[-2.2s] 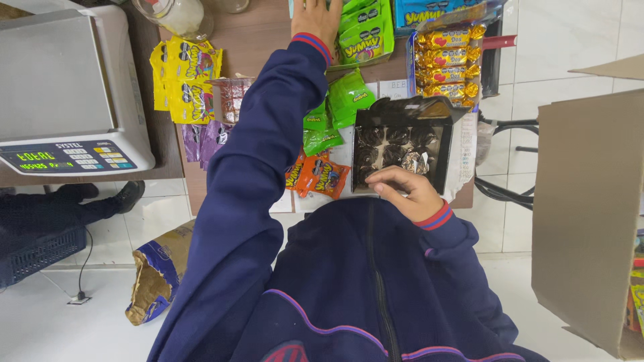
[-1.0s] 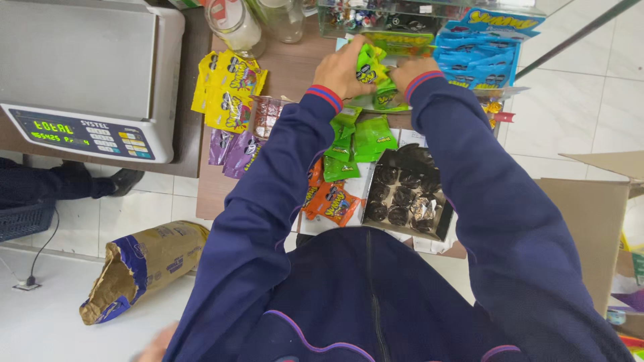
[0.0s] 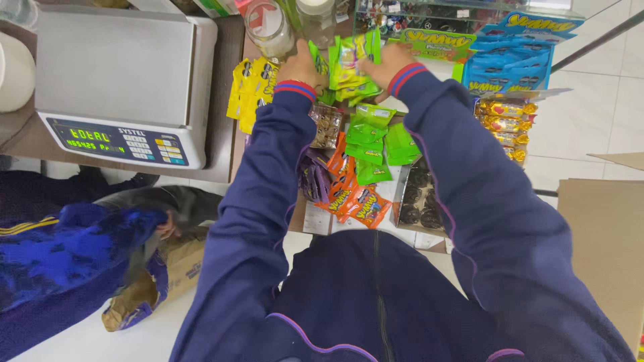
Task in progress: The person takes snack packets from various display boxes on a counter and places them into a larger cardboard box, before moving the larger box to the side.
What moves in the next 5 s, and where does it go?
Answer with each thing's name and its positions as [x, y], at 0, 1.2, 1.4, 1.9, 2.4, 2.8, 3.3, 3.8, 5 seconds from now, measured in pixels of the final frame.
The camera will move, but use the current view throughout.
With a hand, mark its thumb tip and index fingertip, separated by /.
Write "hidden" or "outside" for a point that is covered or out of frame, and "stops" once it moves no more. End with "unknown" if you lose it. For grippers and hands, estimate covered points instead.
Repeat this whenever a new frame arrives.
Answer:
green Yummy display box: [433, 58] [436, 53] [426, 73] [398, 182] [576, 238] outside outside outside outside
bunch of green Yummy packets: [322, 65] [303, 74] stops
bunch of blue Yummy packets: [508, 68] [508, 68] [508, 68] [508, 68] [508, 68] [508, 68] [508, 68] [508, 68] [493, 77]
left hand: [321, 84]/[305, 52] [345, 171]/[336, 146] [369, 134]/[329, 84] [359, 166]/[344, 138] [576, 240]/[582, 191] [623, 310]/[643, 284] [616, 291]/[636, 274] [554, 221]/[574, 196] [459, 84]/[500, 36]
right hand: [356, 62]/[377, 62] [490, 41]/[489, 41] [480, 98]/[476, 82] [486, 205]/[502, 167] [635, 281]/[628, 255] outside outside [581, 201]/[550, 175] [504, 92]/[512, 64]

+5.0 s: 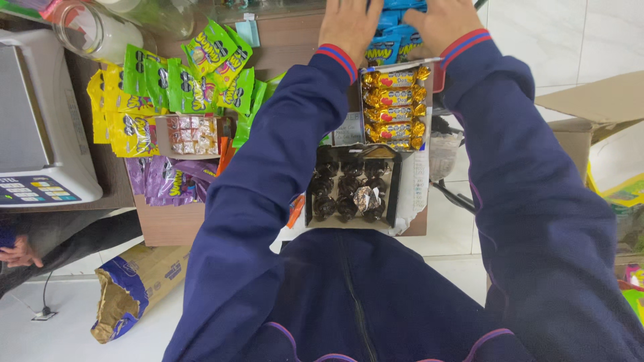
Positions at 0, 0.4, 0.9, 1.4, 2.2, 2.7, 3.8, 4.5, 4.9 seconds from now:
bunch of blue Yummy packets: [395, 32] [394, 30] [406, 11] [401, 7] [290, 57] [263, 68] stops
black box of chocolates: [352, 188] [352, 188] [352, 188] [352, 188] [352, 188] [352, 188] [351, 179] [381, 186] [382, 193]
left hand: [359, 47]/outside [366, 52]/[385, 1] [377, 43]/outside [361, 13]/outside [271, 63]/[227, 41] [250, 112]/[202, 76] [313, 186]/[302, 162] [344, 192]/[333, 161] [323, 141]/[324, 130]
right hand: [410, 48]/[410, 13] [409, 43]/[406, 25] [420, 19]/[426, 8] outside/[448, 1] [298, 69]/[308, 55] [310, 100]/[299, 52] [387, 173]/[405, 167] [418, 176]/[423, 162] [432, 166]/[445, 150]

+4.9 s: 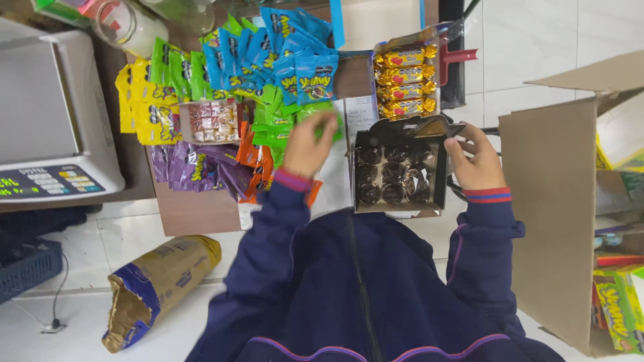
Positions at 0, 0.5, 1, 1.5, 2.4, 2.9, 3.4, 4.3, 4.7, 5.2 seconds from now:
blue Yummy display box: [377, 24] [373, 9] [289, 38] [506, 158] outside hidden hidden hidden hidden hidden
red candy box: [211, 122] [211, 122] [211, 122] [211, 122] [211, 122] [211, 122] [211, 122] [243, 111] [225, 105] [217, 94]
small clear-wrapped candies: [214, 122] [214, 122] [214, 122] [214, 122] [214, 122] [214, 122] [214, 122] [246, 118] [241, 118] [233, 117]
left hand: [340, 123]/[339, 114] [346, 46]/[347, 45] [273, 116]/[283, 113] [440, 191]/[459, 190] [443, 226]/[467, 213] [394, 225]/[394, 215] [229, 180]/[227, 170] [207, 119]/[200, 103] [202, 125]/[169, 94] [193, 108]/[158, 81]
right hand: [446, 141]/[457, 128] [446, 154]/[461, 134] [453, 155]/[473, 136] [514, 209]/[515, 168] outside [431, 208]/[413, 222] [295, 180]/[293, 176] [269, 110]/[272, 106] [253, 103]/[251, 77] [238, 95]/[238, 66]

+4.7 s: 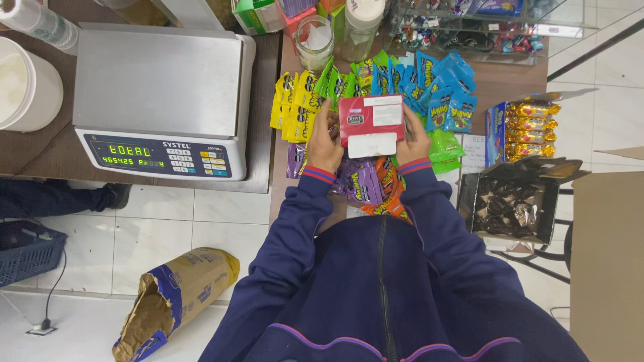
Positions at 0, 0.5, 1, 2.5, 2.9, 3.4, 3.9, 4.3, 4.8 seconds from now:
red candy box: [371, 123] [377, 111] [373, 101] outside outside stops
black box of chocolates: [513, 204] [513, 204] [513, 204] [513, 204] [513, 204] [497, 201] [499, 203] [480, 192] [469, 187]
left hand: [341, 135]/[331, 104] [341, 120]/[339, 91] [343, 103]/[335, 97] [468, 225]/[466, 211] [493, 234]/[491, 220] [455, 199]/[433, 183] [453, 206]/[436, 179] [432, 201]/[416, 169] [421, 196]/[405, 162]
right hand: [393, 125]/[402, 104] [396, 116]/[417, 92] [394, 108]/[408, 80] outside outside/[636, 236] [512, 202]/[526, 181] [521, 197]/[522, 181] [545, 143]/[532, 150] [522, 156]/[515, 150]

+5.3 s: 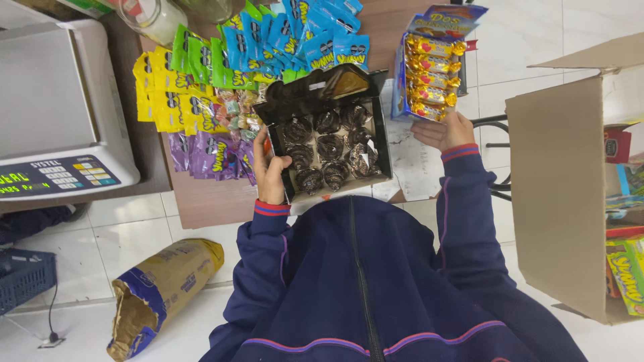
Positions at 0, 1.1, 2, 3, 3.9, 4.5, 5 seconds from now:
black box of chocolates: [328, 139] [75, 156] [18, 129] outside stops
blue box of gold-wrapped bars: [433, 73] [137, 94] [39, 109] [29, 97] stops
pile of purple Yummy packets: [209, 156] [209, 156] hidden [233, 157] [234, 136] [237, 134] [240, 131]
pile of orange Yummy packets: [290, 163] [290, 163] [290, 163] [305, 171] [316, 120] [331, 127] [323, 137]
pile of plain green packets: [314, 110] [314, 110] [314, 110] [314, 110] [331, 90] [322, 97] [326, 95]
left hand: [286, 161]/[268, 126] [63, 200]/[41, 208] [1, 147]/outside [263, 181]/[237, 153] [292, 144]/[259, 109] [265, 166]/[207, 134] [265, 177]/[213, 134]
right hand: [438, 114]/[444, 106] [204, 108]/[204, 114] [62, 128]/[113, 107] [315, 181]/[325, 154] [333, 143]/[334, 108] [321, 163]/[356, 111] [336, 159]/[364, 106]

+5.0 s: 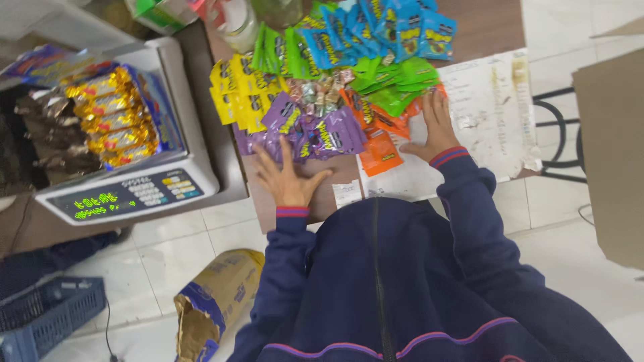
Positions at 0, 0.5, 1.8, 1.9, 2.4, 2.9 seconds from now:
pile of purple Yummy packets: [302, 131] [299, 132] [288, 137] stops
pile of orange Yummy packets: [382, 129] [380, 123] [400, 108] stops
left hand: [332, 174]/[284, 135] [358, 193]/[324, 151] [403, 112]/[404, 88] [432, 120]/[430, 89] [473, 98]/[466, 95] [421, 120]/[441, 109]
right hand: [399, 149]/[425, 92] [367, 164]/[393, 145] [452, 122]/[398, 107] [443, 114]/[398, 101] [512, 108]/[462, 94] [424, 158]/[417, 128]

